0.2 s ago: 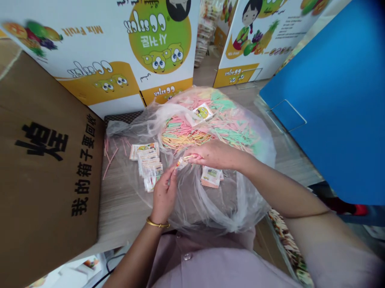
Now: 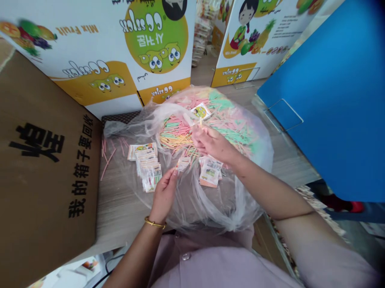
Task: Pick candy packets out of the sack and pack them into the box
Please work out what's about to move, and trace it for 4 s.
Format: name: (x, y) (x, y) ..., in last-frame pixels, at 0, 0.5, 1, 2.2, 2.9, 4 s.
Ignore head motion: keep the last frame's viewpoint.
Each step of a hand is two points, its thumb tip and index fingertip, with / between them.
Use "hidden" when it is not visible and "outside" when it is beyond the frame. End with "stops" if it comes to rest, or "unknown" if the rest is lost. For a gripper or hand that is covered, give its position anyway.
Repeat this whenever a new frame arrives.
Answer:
small white candy packet: (183, 164) (185, 165) (185, 173) (151, 177) (151, 181) (151, 181)
small white candy packet: hidden hidden hidden (207, 175) (199, 182) (183, 178)
bunch of pastel candy sticks: (200, 128) (190, 153) (186, 174) hidden hidden hidden
left hand: (178, 171)/(182, 166) (181, 172)/(184, 168) (183, 173)/(185, 168) (169, 202)/(166, 188) (195, 189)/(185, 166) (182, 179)/(184, 176)
right hand: (188, 130)/(191, 146) (183, 145)/(178, 161) (180, 151)/(171, 159) (203, 150)/(203, 152) (205, 170)/(201, 173) (195, 147)/(193, 142)

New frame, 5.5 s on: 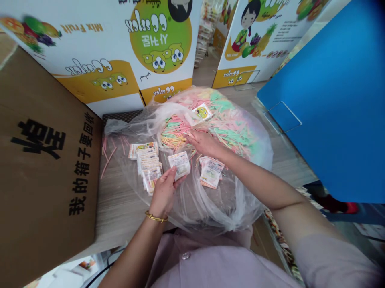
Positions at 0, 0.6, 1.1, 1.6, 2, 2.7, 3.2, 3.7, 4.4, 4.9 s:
small white candy packet: (179, 166) (180, 165) (186, 165) (186, 166) (186, 166) (186, 164) (186, 170) (183, 169) (155, 182) (155, 183)
stack of filled candy packets: (148, 163) (148, 163) (148, 163) (148, 163) (148, 163) (148, 163) (148, 163) (148, 163) (148, 163) (148, 177)
bunch of pastel candy sticks: (189, 138) (185, 161) (199, 149) (192, 154) (199, 149) (191, 153) (187, 173) (185, 173) hidden hidden
left hand: (177, 166)/(181, 166) (181, 167)/(180, 167) (181, 170)/(182, 168) (181, 171)/(183, 169) (184, 170)/(186, 170) (181, 172)/(184, 166) (185, 171)/(186, 166) (183, 174)/(184, 172) (160, 193)/(137, 181) (158, 190)/(133, 176)
right hand: (185, 137)/(185, 142) (184, 164)/(182, 158) (202, 123)/(196, 146) (186, 143)/(177, 163) (198, 132)/(195, 152) (186, 138)/(178, 157) (179, 154)/(174, 159) (183, 156)/(182, 158) (151, 179)/(154, 175) (132, 163)/(140, 164)

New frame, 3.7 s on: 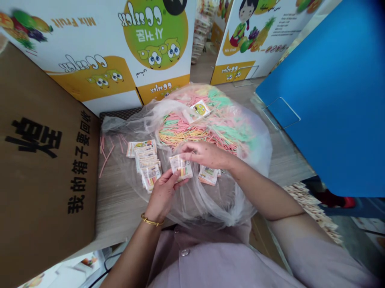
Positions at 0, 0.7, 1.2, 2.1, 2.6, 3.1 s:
small white candy packet: (181, 166) (153, 180) (152, 182) hidden hidden hidden
stack of filled candy packets: (147, 161) (147, 161) (146, 175) (139, 189) (148, 184) (147, 183)
left hand: (181, 171)/(182, 169) (159, 190)/(136, 179) (156, 188)/(131, 174) (155, 192)/(140, 178) (156, 190)/(147, 178) (159, 189)/(151, 173)
right hand: (180, 153)/(180, 155) (149, 177)/(152, 173) (130, 161)/(139, 162) (128, 209)/(125, 171) (148, 164)/(142, 162) (150, 198)/(130, 172)

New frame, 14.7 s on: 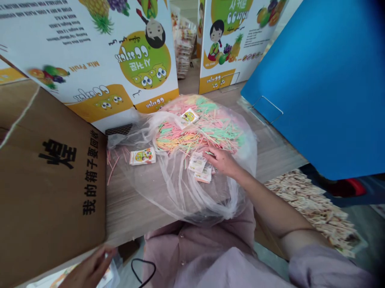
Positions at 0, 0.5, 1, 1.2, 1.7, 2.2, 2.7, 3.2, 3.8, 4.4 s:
small white candy packet: (197, 164) (195, 164) (189, 162) (189, 161) (192, 161) (195, 170) (181, 181) (183, 182) (172, 173) (163, 173)
right hand: (204, 155)/(201, 156) (201, 159)/(199, 160) (193, 160)/(193, 161) (194, 162)/(194, 164) (193, 163)/(194, 164) (191, 168)/(192, 167) (189, 172)/(189, 173) (188, 162)/(189, 164) (186, 139)/(187, 138) (183, 138)/(183, 137)

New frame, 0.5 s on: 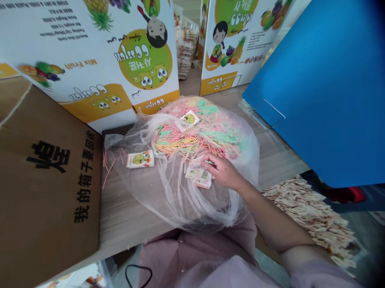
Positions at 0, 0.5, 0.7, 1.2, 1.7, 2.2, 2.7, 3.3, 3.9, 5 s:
small white candy packet: (196, 170) (189, 166) (189, 165) (192, 166) (195, 175) (181, 187) (182, 188) (171, 178) (161, 177) (161, 166)
right hand: (202, 164)/(199, 165) (193, 165)/(193, 166) (194, 167)/(194, 169) (193, 168)/(194, 169) (191, 173)/(192, 172) (189, 178)/(189, 179) (188, 166)/(189, 169) (186, 142)/(187, 141) (183, 141)/(183, 140) (167, 135)/(169, 142)

